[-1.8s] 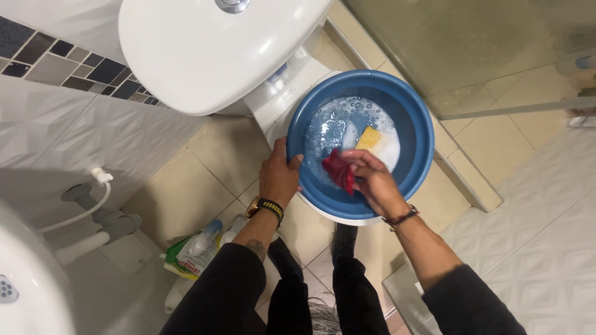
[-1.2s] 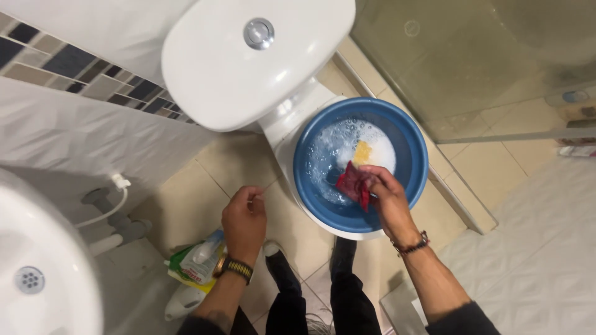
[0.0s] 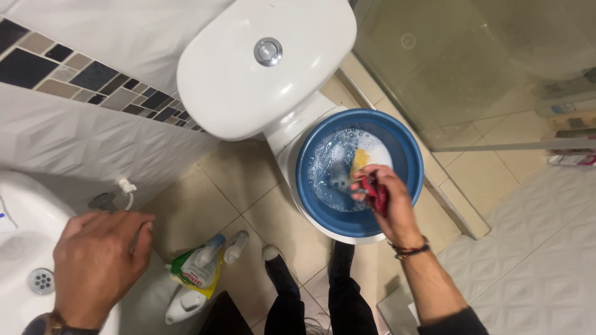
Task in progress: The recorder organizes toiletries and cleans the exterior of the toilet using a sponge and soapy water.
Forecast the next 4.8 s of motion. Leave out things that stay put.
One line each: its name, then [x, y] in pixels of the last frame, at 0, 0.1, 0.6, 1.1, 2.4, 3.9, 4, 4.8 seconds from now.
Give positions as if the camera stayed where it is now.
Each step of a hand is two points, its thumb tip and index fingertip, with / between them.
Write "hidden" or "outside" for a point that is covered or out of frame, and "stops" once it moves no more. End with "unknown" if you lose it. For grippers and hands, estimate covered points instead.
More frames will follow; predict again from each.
red scouring sponge: [374, 193] [362, 196] [362, 161] [272, 32] [234, 6] outside outside outside
right hand: [380, 172]/[364, 172] [374, 179]/[357, 177] [362, 157]/[360, 145] [259, 81]/[258, 33] [245, 44]/outside [246, 46]/[232, 10] [258, 18]/outside [289, 19]/outside

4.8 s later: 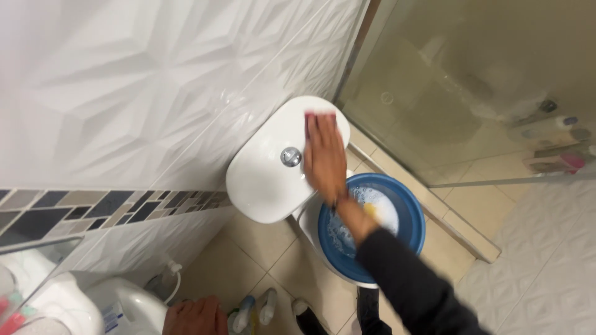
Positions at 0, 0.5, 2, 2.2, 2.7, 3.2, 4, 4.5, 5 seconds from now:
red scouring sponge: [320, 119] [332, 130] [255, 171] [262, 151] [243, 153] [223, 180] [260, 200] [307, 162] [293, 150]
right hand: [307, 143]/[310, 116] [314, 153]/[319, 123] [263, 189]/[255, 163] [256, 181]/[252, 153] [239, 198]/[230, 173] [235, 219]/[225, 203] [276, 217]/[262, 194] [296, 195]/[288, 174] [295, 180]/[287, 157]

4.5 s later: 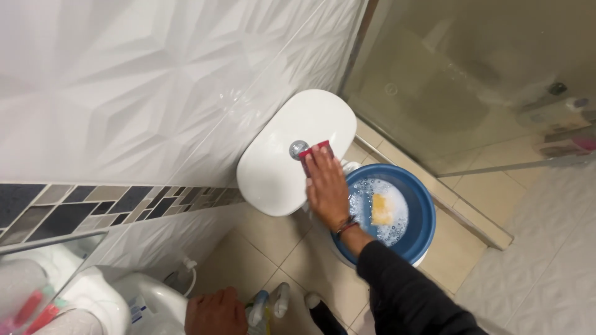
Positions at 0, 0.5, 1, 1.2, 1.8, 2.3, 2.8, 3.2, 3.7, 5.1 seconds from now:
red scouring sponge: [316, 154] [301, 144] [331, 111] [317, 130] [260, 146] [317, 161] [303, 100] [272, 184] [338, 110] [298, 139]
right hand: [306, 188]/[297, 167] [304, 173]/[295, 151] [317, 138]/[321, 114] [311, 156]/[310, 129] [257, 175]/[257, 147] [318, 187]/[310, 164] [285, 124]/[297, 99] [276, 215]/[266, 187] [324, 135]/[327, 109] [283, 171]/[282, 146]

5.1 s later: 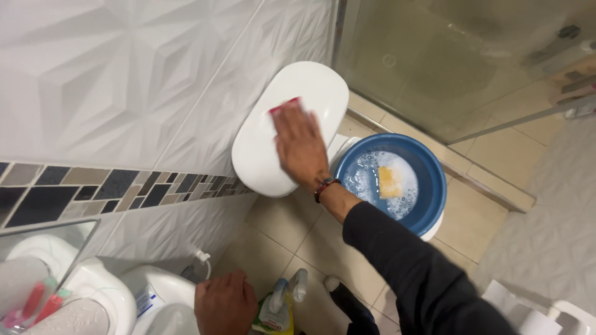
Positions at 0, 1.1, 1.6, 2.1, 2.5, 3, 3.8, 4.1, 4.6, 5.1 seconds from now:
red scouring sponge: [286, 110] [284, 104] [249, 129] [312, 71] [273, 173] [274, 167] [315, 129] [315, 135] [308, 184] [361, 214]
left hand: [244, 282]/[243, 279] [241, 284]/[240, 274] [242, 287]/[241, 283] [246, 283]/[242, 282] [245, 282]/[244, 279] [249, 281]/[246, 281] [247, 280]/[245, 278] [248, 281]/[246, 282] [255, 287]/[244, 276] [350, 208]/[347, 200]
right hand: [274, 144]/[270, 119] [309, 87]/[316, 59] [248, 155]/[244, 129] [307, 97]/[305, 71] [291, 197]/[274, 174] [290, 195]/[268, 180] [322, 159]/[309, 136] [318, 158]/[308, 137] [311, 195]/[304, 186] [367, 203]/[355, 200]

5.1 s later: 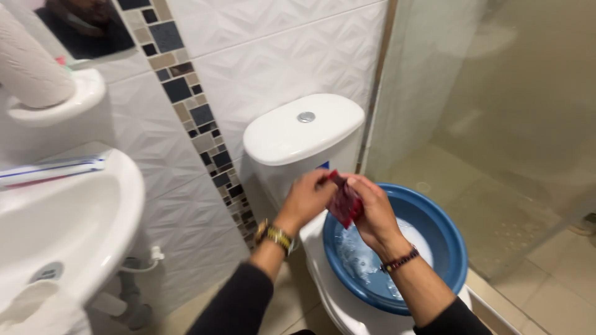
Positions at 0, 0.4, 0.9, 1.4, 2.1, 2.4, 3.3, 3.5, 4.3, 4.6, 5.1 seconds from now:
red scouring sponge: [344, 201] [350, 226] [335, 226] [355, 228] [362, 230] [346, 232] [261, 179] [265, 189] [276, 207] [259, 175] [275, 191]
left hand: [332, 182]/[333, 180] [342, 213]/[337, 215] [324, 222]/[329, 212] [346, 214]/[354, 212] [338, 215]/[364, 211] [340, 225]/[341, 214] [269, 185]/[253, 173] [269, 192]/[257, 181] [293, 204]/[265, 199] [262, 188]/[253, 175] [288, 199]/[267, 185]
right hand: [352, 180]/[340, 176] [393, 237]/[387, 236] [358, 244]/[362, 247] [373, 206]/[373, 214] [388, 241]/[380, 230] [387, 252]/[381, 236] [410, 275]/[400, 265] [414, 277]/[399, 263] [409, 278]/[394, 265] [411, 282]/[394, 269] [405, 279]/[394, 266]

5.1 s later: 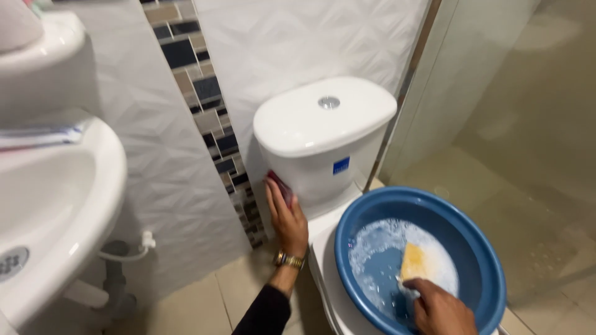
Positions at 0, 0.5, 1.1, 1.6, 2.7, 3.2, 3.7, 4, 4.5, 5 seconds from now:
red scouring sponge: [279, 187] [320, 208] [346, 189] [342, 195] [341, 172] [354, 177] [353, 177] [353, 180] [343, 196] [344, 202]
blue plastic basin: [420, 266] [420, 266] [420, 266] [410, 276] hidden hidden outside stops
left hand: [293, 197]/[271, 180] [308, 230]/[326, 214] [326, 217]/[347, 200] [313, 215]/[346, 207] [326, 198]/[344, 179] [343, 206]/[356, 189] [345, 197]/[348, 190] [344, 200]/[345, 193] [358, 202]/[364, 184] [363, 90]/[374, 83]
right hand: [420, 303]/[407, 285] [409, 295]/[407, 292] [415, 291]/[415, 288] [477, 294]/[481, 288] unknown

